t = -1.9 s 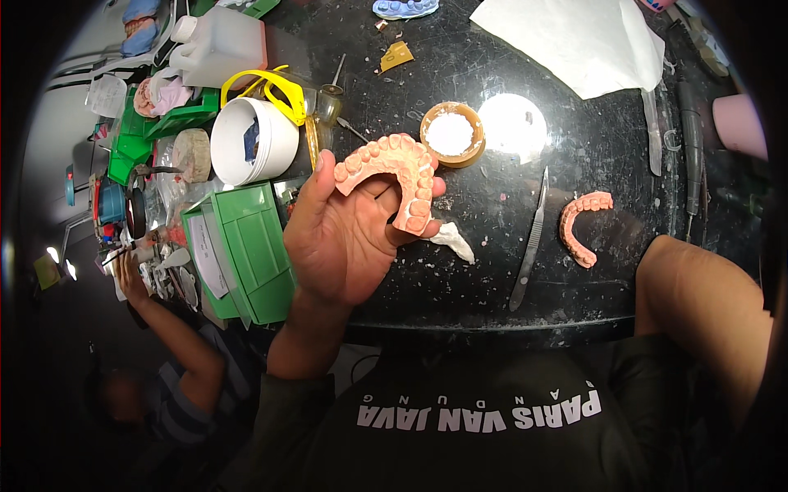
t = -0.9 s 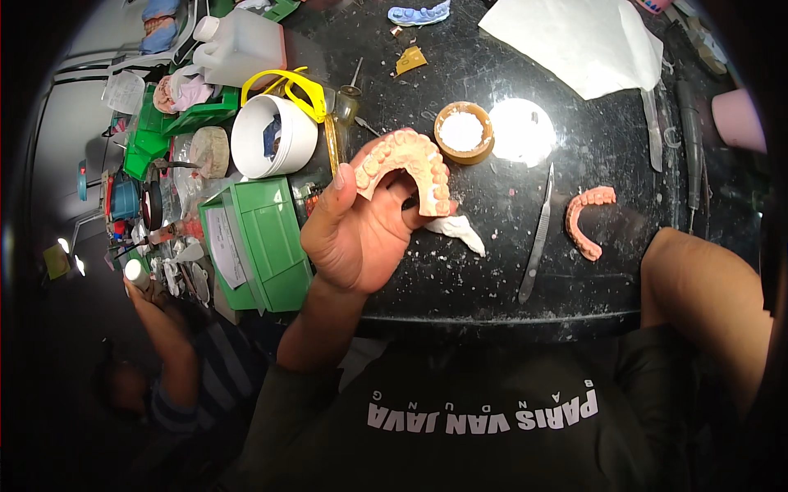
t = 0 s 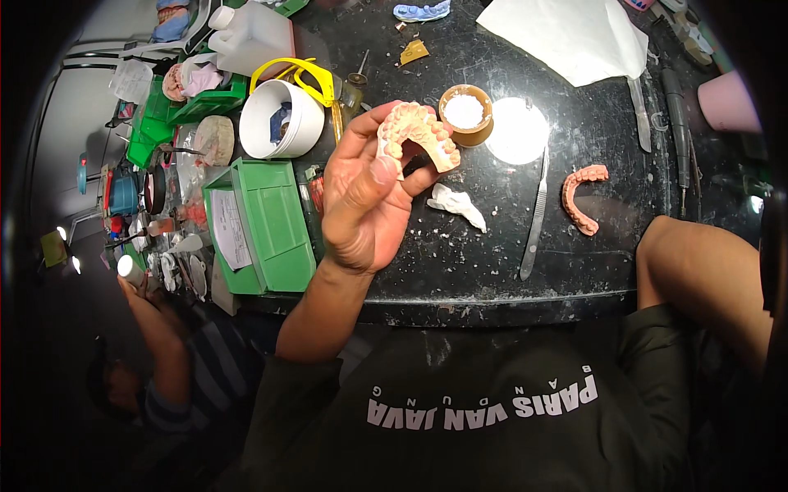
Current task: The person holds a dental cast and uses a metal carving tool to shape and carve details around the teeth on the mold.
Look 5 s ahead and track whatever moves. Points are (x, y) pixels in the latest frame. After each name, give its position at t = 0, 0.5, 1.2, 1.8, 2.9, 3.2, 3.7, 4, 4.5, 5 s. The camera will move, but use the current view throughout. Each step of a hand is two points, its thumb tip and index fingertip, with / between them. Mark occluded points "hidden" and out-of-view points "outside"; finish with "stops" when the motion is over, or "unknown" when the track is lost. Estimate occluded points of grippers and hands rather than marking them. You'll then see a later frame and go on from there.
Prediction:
broad pink dental cast: (415, 128) (426, 127) (417, 130) (424, 136) (439, 169) (385, 167) (425, 144) (415, 144) stops
narrow pink horseshoe dental cast: (570, 193) (570, 193) (570, 193) (570, 193) (570, 193) (570, 193) (570, 193) (583, 191) (579, 218) (531, 188)
double-ended metal carving tool: hidden hidden hidden hidden hidden (624, 168) (624, 164) (630, 164) (668, 180) (640, 153)
left hand: (383, 150)/(406, 90) (412, 170)/(401, 85) (362, 122)/(427, 89) (357, 126)/(430, 92) (459, 216)/(438, 124) (403, 187)/(381, 132) (425, 159)/(409, 119) (421, 158)/(403, 121) (474, 204)/(470, 127) (516, 207)/(535, 146)
right hand: (525, 385)/(520, 156) (509, 414)/(504, 248) (586, 379)/(587, 227) (599, 349)/(583, 213) unknown

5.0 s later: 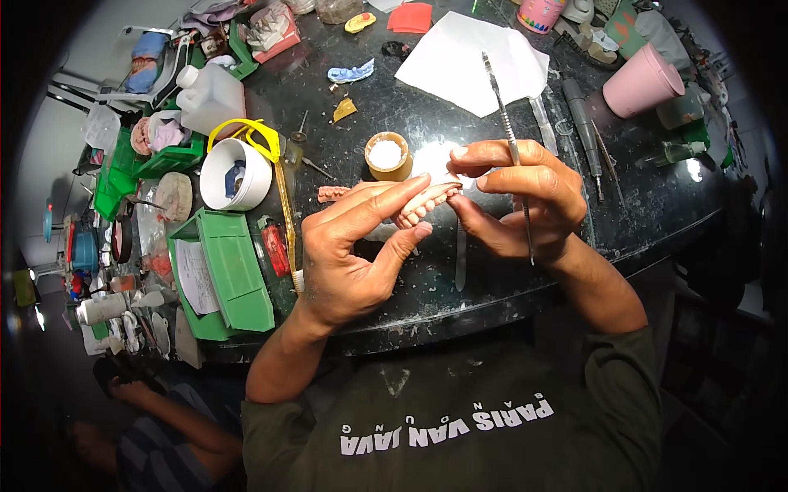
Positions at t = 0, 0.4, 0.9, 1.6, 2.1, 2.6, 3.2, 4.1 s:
narrow pink horseshoe dental cast: (426, 203) (429, 208) (425, 206) (407, 211) (399, 212) (397, 205) (407, 194) (403, 179)
double-ended metal carving tool: (512, 150) (517, 173) (492, 161) (492, 161) (488, 175) (492, 170) (507, 163) (504, 177)
left hand: (423, 224)/(425, 172) (432, 238)/(427, 179) (435, 241)/(424, 178) (364, 176)/(431, 191) (361, 171)/(427, 178) (362, 169)/(422, 166) (386, 222)/(414, 167) (390, 204)/(416, 170)
right hand: (455, 188)/(479, 173) (458, 196)/(476, 172) (452, 199)/(461, 181) (445, 209)/(456, 176) (446, 239)/(455, 196) (448, 219)/(458, 193) (456, 203)/(468, 182) (452, 177)/(460, 158)

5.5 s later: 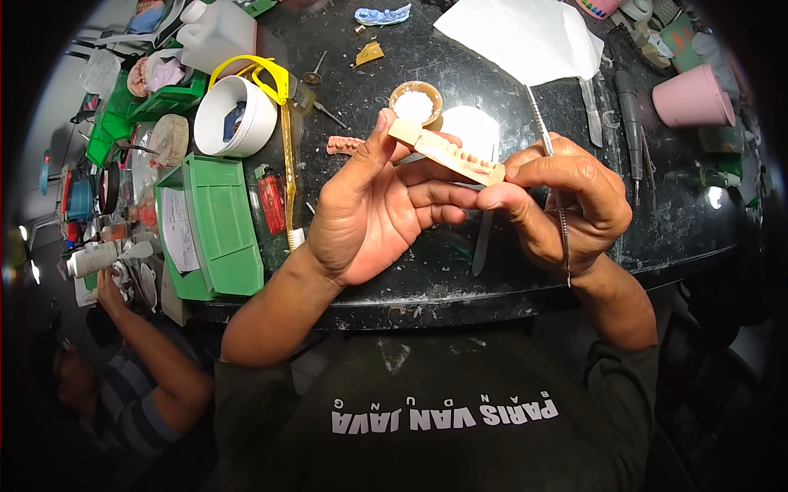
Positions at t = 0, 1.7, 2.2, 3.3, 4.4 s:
narrow pink horseshoe dental cast: (446, 151) (355, 93) (377, 105) (389, 115) (392, 116)
double-ended metal carving tool: (553, 172) (508, 148) (546, 139) (548, 135) (550, 131)
small amber jar of white powder: (416, 106) (414, 112) (450, 147) stops
left hand: (358, 111)/(447, 120) (302, 81)/(343, 65) (340, 93)/(375, 80) (337, 98)/(381, 86) (341, 98)/(385, 86)
right hand: (480, 189)/(515, 168) (475, 119)/(466, 103) (529, 116)/(515, 101) (514, 125)/(511, 134) (522, 118)/(515, 124)

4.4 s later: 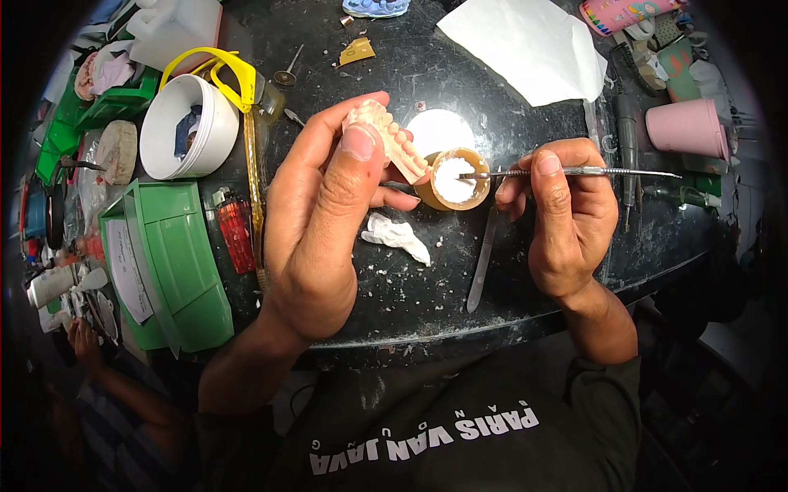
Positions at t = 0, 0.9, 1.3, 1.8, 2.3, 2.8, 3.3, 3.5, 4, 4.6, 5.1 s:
narrow pink horseshoe dental cast: (392, 139) (403, 162) (410, 206) (408, 228) (405, 231) (404, 231) (401, 234) (405, 233) (403, 233) (400, 222) (406, 229)
double-ended metal carving tool: (571, 171) (583, 199) (547, 236) (535, 245) (531, 250) (533, 252) (529, 255) (530, 259) (529, 264) (574, 207) (576, 210)
left hand: (333, 117)/(379, 95) (324, 114)/(398, 102) (349, 100)/(436, 157) (388, 114)/(438, 185) (386, 113)/(440, 183) (384, 115)/(439, 180) (390, 117)/(441, 178) (393, 118)/(443, 179) (396, 120)/(441, 180) (383, 117)/(428, 172) (406, 125)/(438, 180)
right hand: (543, 153)/(531, 156) (578, 181)/(555, 173) (540, 225)/(514, 212) (523, 237)/(499, 223) (515, 245)/(494, 230) (515, 247)/(495, 237) (510, 250)/(494, 240) (510, 255)/(494, 245) (510, 261)/(493, 249) (552, 174)/(538, 185) (548, 177)/(533, 190)

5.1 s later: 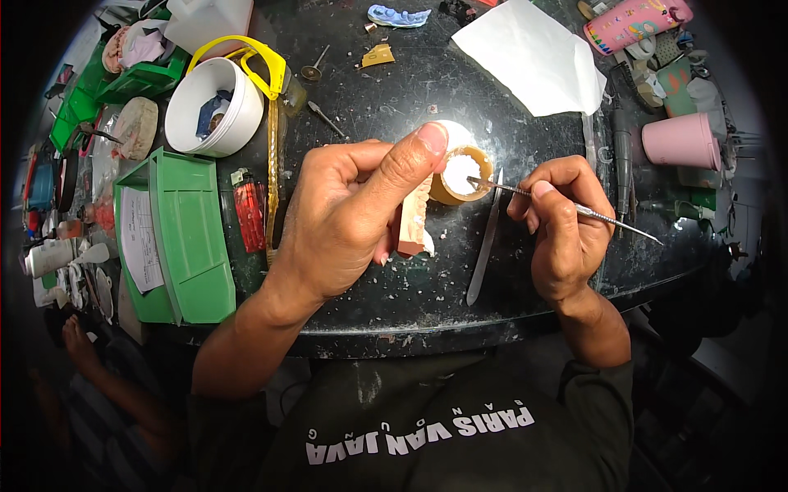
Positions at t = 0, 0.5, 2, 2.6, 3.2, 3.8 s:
narrow pink horseshoe dental cast: (416, 213) (415, 210) (416, 224) (416, 225) (422, 242) (423, 244)
double-ended metal carving tool: (570, 205) (566, 202) (530, 245) (528, 254) (542, 249) hidden
left hand: (424, 117)/(446, 174) (420, 117)/(443, 168) (430, 127)/(453, 170) (431, 128)/(453, 171) (449, 163)/(464, 156) (456, 174)/(464, 154)
right hand: (545, 175)/(531, 187) (543, 175)/(528, 185) (510, 239)/(504, 231) (511, 250)/(503, 241) (528, 240)/(521, 229) unknown

